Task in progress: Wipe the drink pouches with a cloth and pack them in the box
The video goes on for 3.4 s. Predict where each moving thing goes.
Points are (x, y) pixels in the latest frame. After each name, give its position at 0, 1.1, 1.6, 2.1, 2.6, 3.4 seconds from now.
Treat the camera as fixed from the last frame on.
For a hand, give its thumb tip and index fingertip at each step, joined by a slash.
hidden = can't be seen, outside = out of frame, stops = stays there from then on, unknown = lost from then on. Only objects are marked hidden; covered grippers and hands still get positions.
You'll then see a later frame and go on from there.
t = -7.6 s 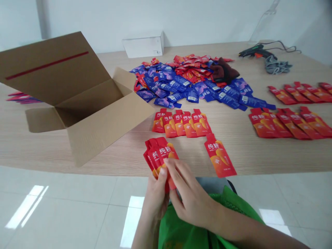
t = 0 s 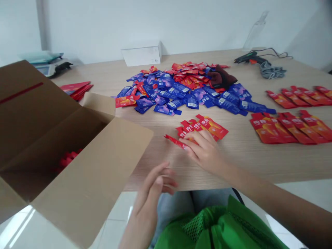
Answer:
red drink pouch: (179, 143) (163, 147) hidden hidden hidden hidden
red drink pouch: (184, 134) (177, 152) (180, 152) hidden hidden hidden
red drink pouch: (190, 129) (190, 129) (194, 130) (184, 141) (182, 147) hidden
red drink pouch: (199, 127) (199, 127) (199, 127) (199, 127) (200, 129) (182, 145)
right hand: (184, 149)/(178, 142) (181, 165)/(174, 158) (201, 140)/(196, 138) (188, 157)/(180, 154) (205, 136)/(202, 131) (214, 128)/(209, 122)

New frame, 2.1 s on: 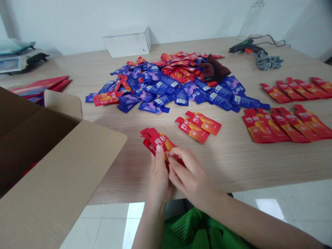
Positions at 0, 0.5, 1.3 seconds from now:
red drink pouch: (165, 147) (164, 155) hidden
red drink pouch: (193, 130) (188, 130) (162, 154)
left hand: (161, 144)/(170, 142) (177, 151)/(171, 149) (177, 154)/(169, 148)
right hand: (170, 167)/(161, 163) (194, 137)/(190, 132) (203, 129)/(198, 122)

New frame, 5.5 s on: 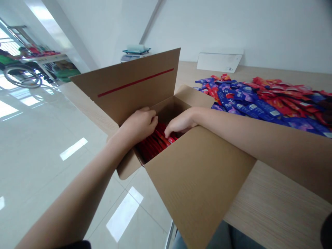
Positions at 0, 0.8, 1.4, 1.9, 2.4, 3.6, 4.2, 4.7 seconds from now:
open cardboard box: (163, 142) (198, 141) (206, 141) (205, 135) stops
red drink pouch: hidden hidden hidden hidden hidden outside outside (295, 193)
red drink pouch: hidden hidden hidden hidden hidden outside (289, 192) (289, 192)
left hand: (159, 121)/(154, 131) (172, 125)/(176, 136) (212, 138)/(214, 130) (215, 140)/(210, 145) (212, 137)/(204, 141) outside outside unknown

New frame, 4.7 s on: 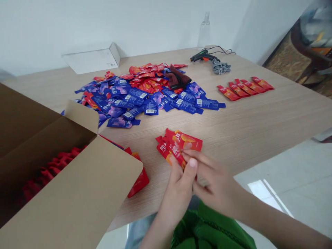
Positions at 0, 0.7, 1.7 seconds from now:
red drink pouch: (169, 152) (163, 166) (145, 162)
red drink pouch: (172, 151) (172, 151) (159, 174)
red drink pouch: (188, 131) (184, 135) (178, 140)
right hand: (198, 159)/(186, 150) (193, 138)/(189, 139) (187, 150)/(182, 144)

